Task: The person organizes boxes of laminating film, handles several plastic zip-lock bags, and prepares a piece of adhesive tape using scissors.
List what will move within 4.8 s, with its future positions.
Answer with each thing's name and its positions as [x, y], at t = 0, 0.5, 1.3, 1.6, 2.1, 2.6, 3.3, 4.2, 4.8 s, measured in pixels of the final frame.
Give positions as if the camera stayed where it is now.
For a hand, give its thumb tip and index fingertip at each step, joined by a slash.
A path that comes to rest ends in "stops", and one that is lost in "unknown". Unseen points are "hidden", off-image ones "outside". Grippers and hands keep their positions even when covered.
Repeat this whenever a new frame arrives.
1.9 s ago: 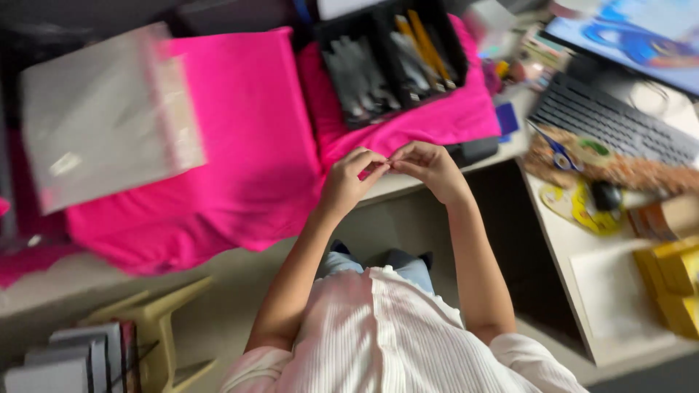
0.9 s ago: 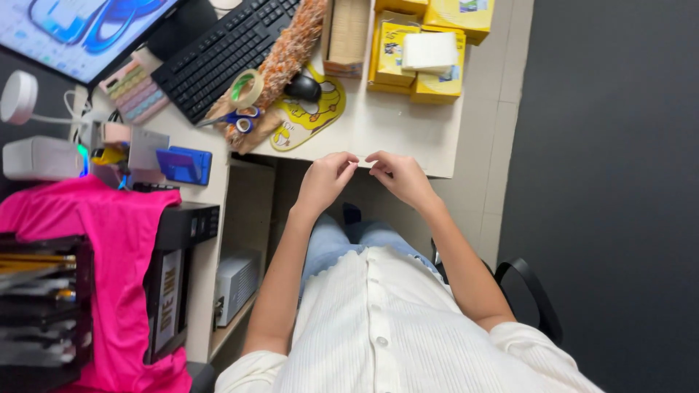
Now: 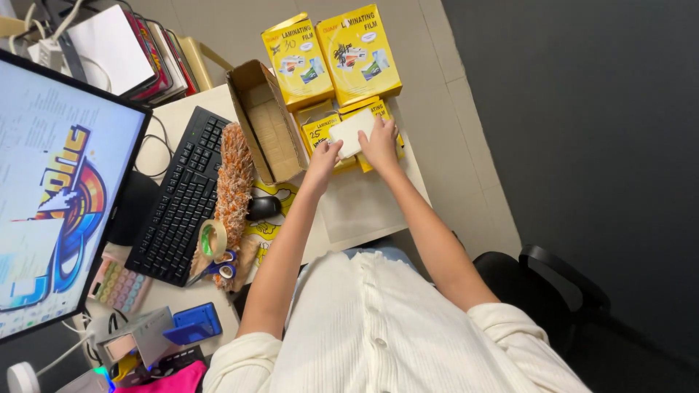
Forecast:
white stack of laminating pouches: [352, 133] [360, 143] [361, 137] [362, 143] [366, 157] [340, 205] [341, 209] stops
open orange printed cardboard box: [268, 122] [268, 122] [268, 122] [268, 122] [268, 122] [268, 122] [268, 122] [260, 111] [265, 98]
left hand: [341, 141]/[341, 144] [348, 154]/[338, 147] [358, 150]/[338, 119] [351, 149]/[339, 125] [355, 163]/[347, 148] [333, 217]/[323, 209] [272, 187]/[266, 191] [243, 198]/[210, 183] [252, 182]/[239, 160]
right hand: [359, 133]/[379, 114] [371, 140]/[379, 123] [366, 151]/[383, 110] [372, 144]/[377, 121] [382, 161]/[389, 142] [352, 214]/[354, 195] [347, 212]/[351, 199] [240, 174]/[231, 166] [241, 175]/[241, 172]

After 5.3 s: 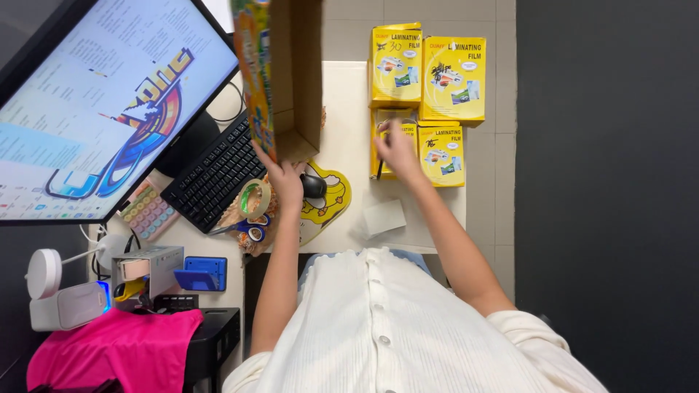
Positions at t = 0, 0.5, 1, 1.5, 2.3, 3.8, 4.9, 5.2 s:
open orange printed cardboard box: [282, 76] [306, 94] [459, 140] [513, 138] [191, 226] [218, 156] [482, 164] [495, 157]
thin black stick: [383, 151] [377, 156] [371, 162] stops
fluffy orange duster: [260, 224] [260, 224] [260, 224] [260, 224] [260, 224] [243, 232] [574, 309] [556, 370]
left hand: [287, 159]/[253, 139] [296, 171]/[266, 151] [404, 195]/[368, 126] [462, 196]/[442, 149] [209, 301]/[218, 277] [194, 240]/[215, 214] [443, 217]/[447, 205] [458, 214]/[469, 203]
right hand: [375, 137]/[383, 132] [337, 157]/[340, 139] [475, 138]/[461, 119] [529, 188]/[499, 170] [269, 200]/[263, 195] [317, 263]/[313, 242] [544, 315]/[556, 304] [530, 354]/[533, 334]

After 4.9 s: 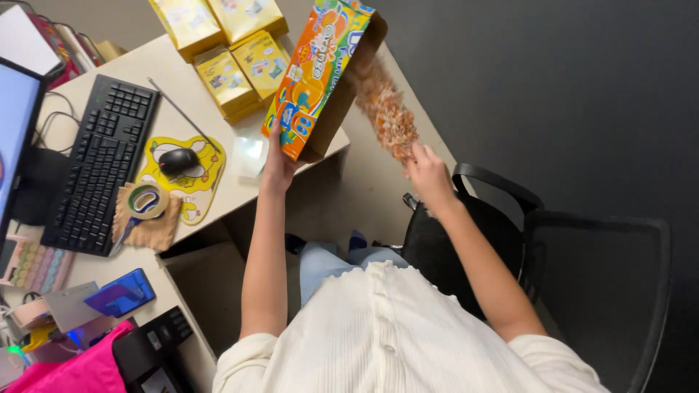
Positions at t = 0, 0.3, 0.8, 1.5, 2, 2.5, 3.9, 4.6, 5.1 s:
open orange printed cardboard box: [324, 79] [332, 67] [346, 104] [324, 97] [327, 62] [301, 80] [35, 174] [93, 127] [142, 96]
thin black stick: [183, 115] [183, 115] [183, 115] [183, 115] [183, 115] [183, 115] hidden [153, 137] [174, 129]
fluffy orange duster: [390, 120] [371, 172] [375, 183] [411, 139] [363, 168] [396, 100] [204, 165] [122, 199] [122, 199]
left hand: [274, 123]/[291, 119] [289, 114]/[310, 107] [327, 136]/[290, 108] [316, 111]/[271, 80] [291, 114]/[283, 107] [302, 124]/[251, 111] [86, 219]/outside [17, 188]/[62, 171] [84, 143]/[126, 129]
right hand: [410, 158]/[412, 141] [401, 190]/[394, 172] [398, 202]/[392, 180] [432, 161]/[430, 148] [396, 201]/[392, 182] [428, 172]/[430, 160] [198, 192]/[195, 173] [162, 157]/[161, 144] [165, 141]/[172, 139]

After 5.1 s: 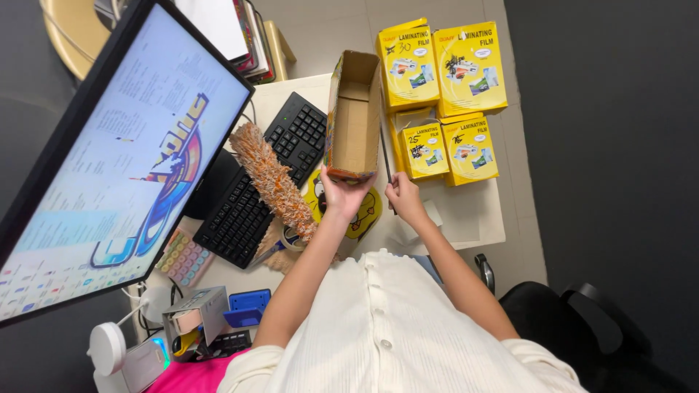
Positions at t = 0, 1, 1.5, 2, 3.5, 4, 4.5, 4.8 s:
open orange printed cardboard box: [354, 116] [379, 117] stops
thin black stick: [388, 169] [329, 172] [339, 188] [364, 178] stops
small yellow laminating film box marked 25: [425, 151] [425, 151] [425, 151] [429, 149] [440, 154] [440, 148] [445, 147] [448, 152]
left hand: [321, 166]/[349, 157] [312, 198]/[323, 191] [327, 200]/[336, 196] [417, 176]/[411, 164] [440, 175]/[424, 152] [442, 169]/[427, 149] [442, 170]/[438, 146] [441, 172]/[441, 149]
right hand: [386, 185]/[391, 184] [357, 202]/[361, 198] [366, 212]/[363, 203] [461, 177]/[459, 165] [464, 164]/[470, 125] [469, 164]/[467, 142] [469, 161]/[465, 142] [475, 154]/[470, 149]

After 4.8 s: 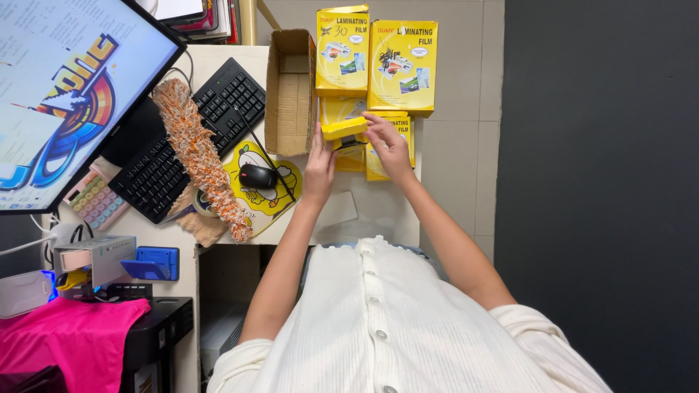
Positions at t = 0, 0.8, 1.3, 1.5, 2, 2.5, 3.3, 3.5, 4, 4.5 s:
small yellow laminating film box marked 25: [345, 134] [344, 136] [350, 136] [260, 128] stops
roll of clear tape with green core: [204, 203] [204, 203] [204, 203] [204, 203] [204, 203] [204, 203] [204, 203] [204, 203] [204, 203] [188, 186]
left hand: [335, 153]/[330, 128] [334, 152]/[318, 122] [335, 152]/[325, 121] [339, 152]/[311, 121] [338, 175]/[324, 155] [332, 200]/[333, 190] [127, 328]/[126, 314] [71, 355]/[68, 340] [79, 318]/[75, 306] [175, 232]/[178, 224]
right hand: [366, 139]/[361, 133] [362, 139]/[363, 123] [370, 154]/[373, 122] [374, 163]/[376, 135] [380, 178]/[379, 163] [342, 210]/[337, 204] [172, 328]/[154, 325] [113, 345]/[93, 344] [100, 309]/[86, 309] [200, 203]/[195, 196]

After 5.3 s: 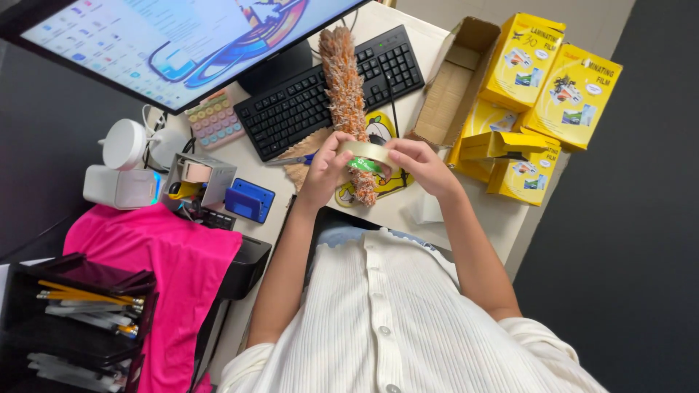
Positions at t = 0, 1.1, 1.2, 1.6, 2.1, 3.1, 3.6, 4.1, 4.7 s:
roll of clear tape with green core: [367, 158] [434, 155] [430, 154] [432, 166] [445, 169] [440, 136] [438, 144] [443, 170] [439, 172]
left hand: [349, 152]/[355, 144] [395, 142]/[403, 148] [396, 140]/[402, 146] [428, 163]/[422, 166] [420, 159]/[426, 165] [461, 178]/[446, 157] [462, 187]/[445, 164] [445, 171]/[444, 159] [440, 182]/[451, 155]
right hand: [390, 153]/[382, 161] [473, 173]/[450, 170] [470, 170]/[449, 166] [452, 177]/[439, 174] [476, 177]/[456, 177] [471, 156]/[454, 144] [470, 169]/[462, 156] [451, 180]/[447, 163] [462, 172]/[444, 185]

